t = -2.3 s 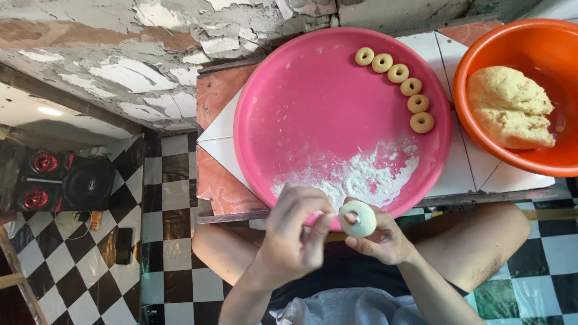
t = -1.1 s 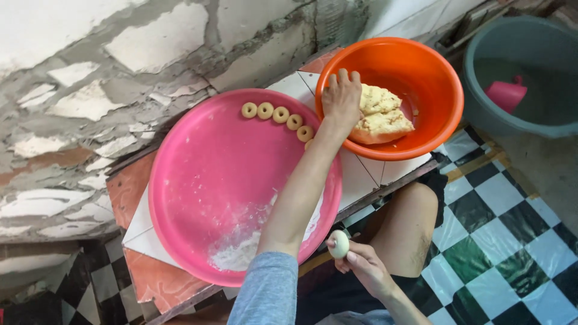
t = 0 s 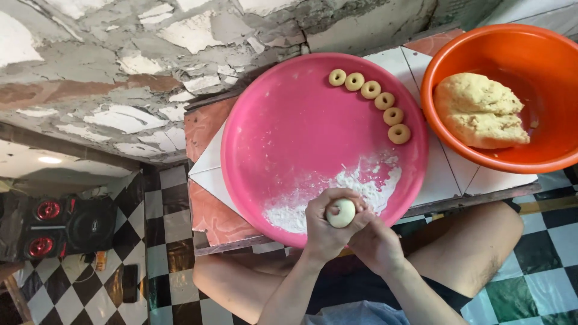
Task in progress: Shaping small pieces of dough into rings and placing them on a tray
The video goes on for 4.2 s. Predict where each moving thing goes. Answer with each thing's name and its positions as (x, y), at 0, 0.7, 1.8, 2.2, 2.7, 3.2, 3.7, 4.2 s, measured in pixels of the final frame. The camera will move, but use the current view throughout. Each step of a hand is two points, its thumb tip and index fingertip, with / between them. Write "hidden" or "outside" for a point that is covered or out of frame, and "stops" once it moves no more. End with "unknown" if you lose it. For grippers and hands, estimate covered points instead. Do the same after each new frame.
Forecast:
small pale dough ring: (340, 213) (317, 200) (304, 209) (308, 204) (308, 204) (308, 204) (308, 205) (314, 196)
left hand: (372, 217)/(356, 195) (334, 216)/(312, 175) (293, 188)/(314, 180) (298, 199)/(318, 190) (307, 188)/(319, 198) (303, 189)/(312, 202) (301, 187)/(317, 191) (303, 185)/(323, 189)
right hand: (370, 213)/(348, 202) (343, 219)/(323, 200) (350, 199)/(316, 212) (327, 249)/(306, 208) (331, 228)/(311, 205) (324, 255)/(304, 208) (329, 236)/(309, 210) (335, 226)/(317, 205)

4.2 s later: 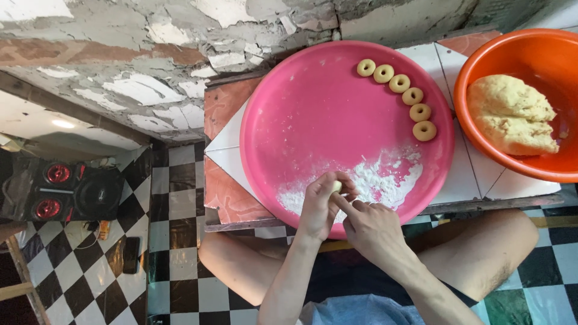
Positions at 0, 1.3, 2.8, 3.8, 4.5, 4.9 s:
small pale dough ring: (335, 188) (323, 194) (336, 133) (339, 133) (341, 129) (383, 97)
left hand: (326, 175)/(346, 181) (337, 198)/(334, 186) (245, 183)/(241, 181) stops
right hand: (352, 220)/(336, 197) (352, 235)/(326, 195) (335, 144)/(340, 137) (346, 128)/(342, 130) (338, 143)/(342, 136) (378, 110)/(381, 100)

